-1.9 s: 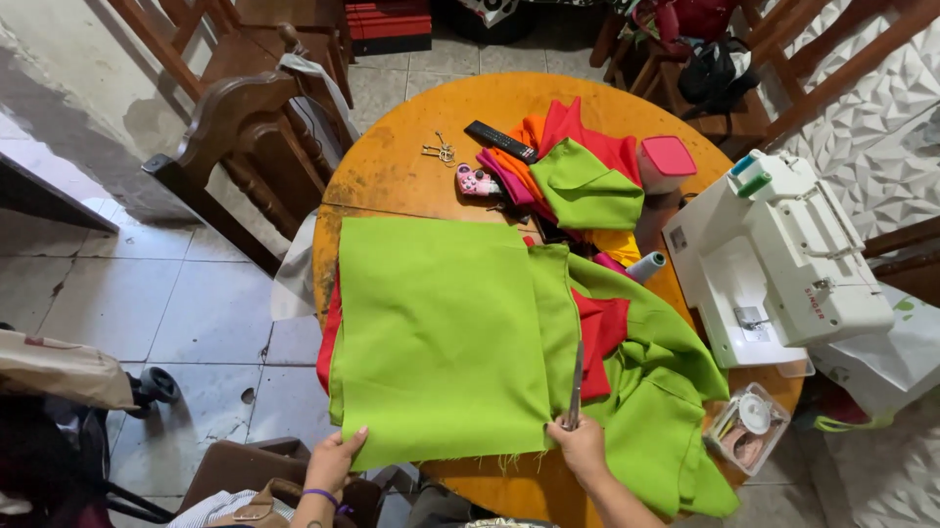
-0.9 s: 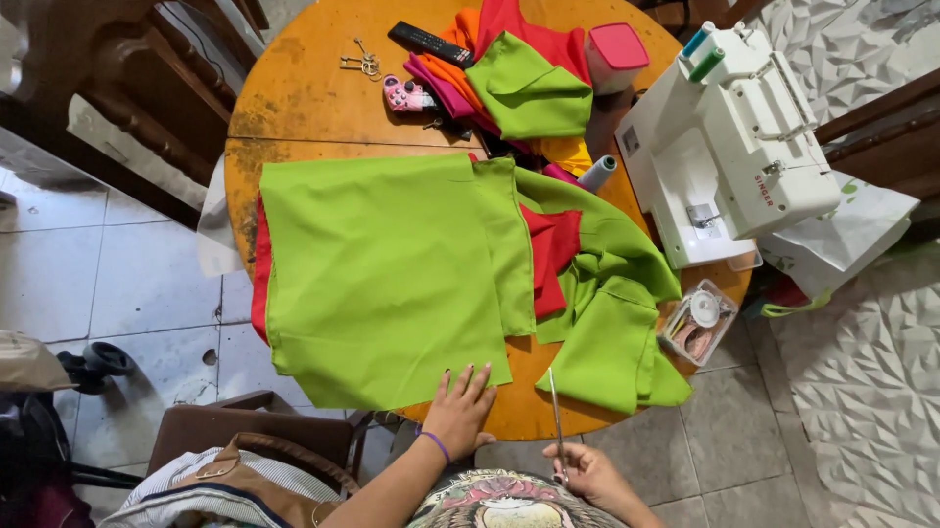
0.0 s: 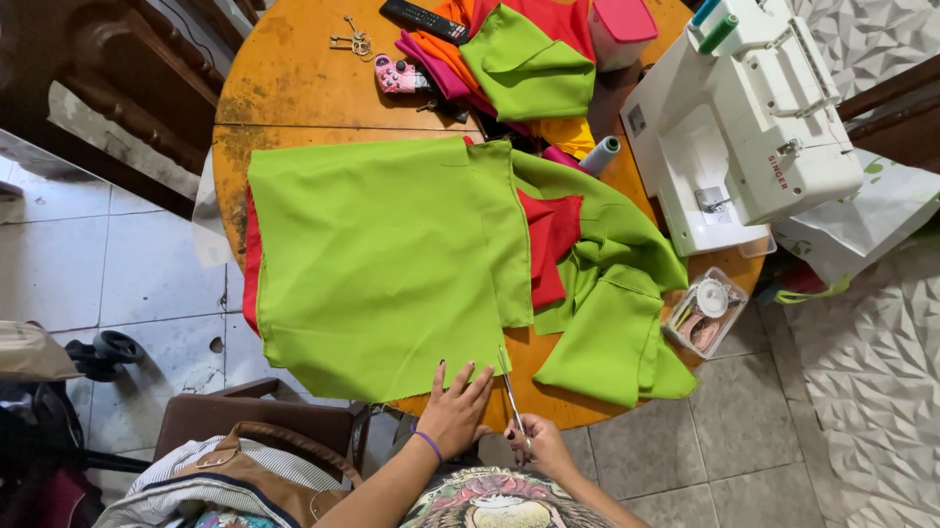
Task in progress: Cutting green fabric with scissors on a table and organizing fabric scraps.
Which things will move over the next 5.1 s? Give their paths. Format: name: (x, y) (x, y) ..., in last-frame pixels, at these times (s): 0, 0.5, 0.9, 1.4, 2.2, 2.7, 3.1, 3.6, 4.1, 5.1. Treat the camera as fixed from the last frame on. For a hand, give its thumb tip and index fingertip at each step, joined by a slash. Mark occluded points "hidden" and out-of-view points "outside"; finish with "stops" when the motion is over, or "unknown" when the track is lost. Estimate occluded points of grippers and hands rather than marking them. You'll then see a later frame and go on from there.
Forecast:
metal scissors: (514, 406) (512, 404) (512, 404) (511, 391) (508, 380) (501, 357) (503, 359) (501, 342) (500, 339) (497, 320)
right hand: (503, 431)/(507, 436) (502, 427)/(507, 434) (497, 432)/(511, 439) (498, 406)/(506, 415) (490, 400)/(505, 410) (489, 376)/(490, 382) (487, 377)/(493, 388) (488, 361)/(495, 372) (484, 360)/(492, 369) (479, 342)/(483, 345)

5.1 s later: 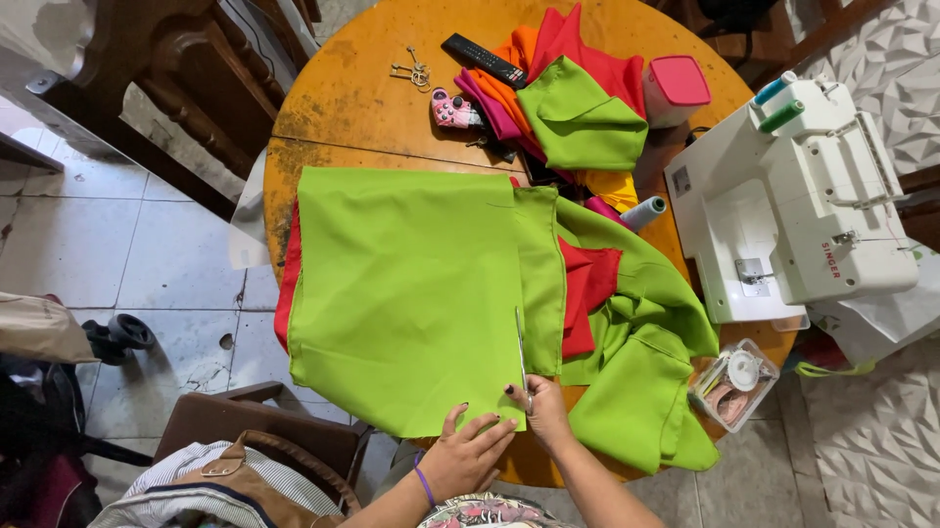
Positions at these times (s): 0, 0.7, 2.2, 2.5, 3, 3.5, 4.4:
metal scissors: (523, 364) (519, 337) (518, 310) (516, 302) (517, 303) (516, 297) (520, 311)
large green fabric panel: (407, 299) (408, 300) (407, 302) (407, 304) (407, 305) (408, 312) (407, 322)
left hand: (498, 469)/(514, 432) (497, 463)/(512, 433) (490, 453)/(511, 442) (490, 455)/(509, 445) (495, 453)/(508, 449) (499, 466)/(514, 465) (499, 476)/(507, 467)
right hand: (502, 385)/(506, 388) (502, 357)/(508, 367) (502, 330)/(504, 335) (500, 320)/(504, 329) (500, 326)/(504, 331) (499, 313)/(504, 324) (500, 329)/(506, 339)

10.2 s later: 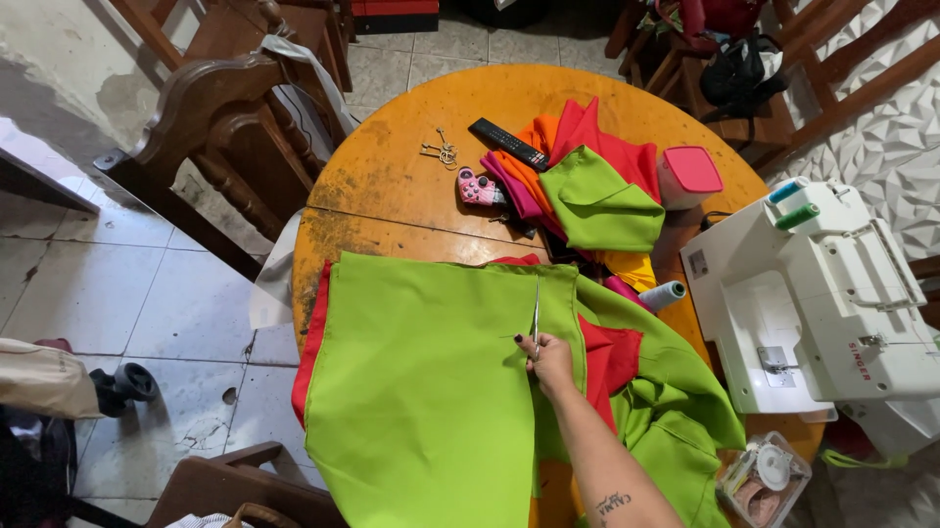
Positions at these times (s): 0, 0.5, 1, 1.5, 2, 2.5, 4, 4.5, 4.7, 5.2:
metal scissors: (535, 326) (559, 412) (522, 488) (513, 481) (510, 481) (505, 475) (505, 475) hidden hidden hidden
large green fabric panel: hidden (421, 415) (473, 447) (404, 368) (398, 370) (390, 367) (428, 374) (442, 364) (453, 364) (403, 286)
hemmed green fabric piece: (558, 315) (558, 315) (558, 315) (558, 315) (558, 315) (558, 315) (558, 315) (558, 315) (558, 315) (497, 249)
thin green fabric strip: hidden (533, 435) (533, 435) (533, 435) (533, 435) (527, 417) hidden (642, 386) (619, 377) (562, 355)
right hand: (512, 333)/(525, 348) (545, 447)/(569, 441) outside/(549, 523) (536, 525)/(536, 512) (536, 521)/(530, 509) (526, 450)/(521, 459) (569, 380)/(584, 361) (658, 398)/(667, 389) (616, 370)/(620, 350) (563, 261)/(565, 250)

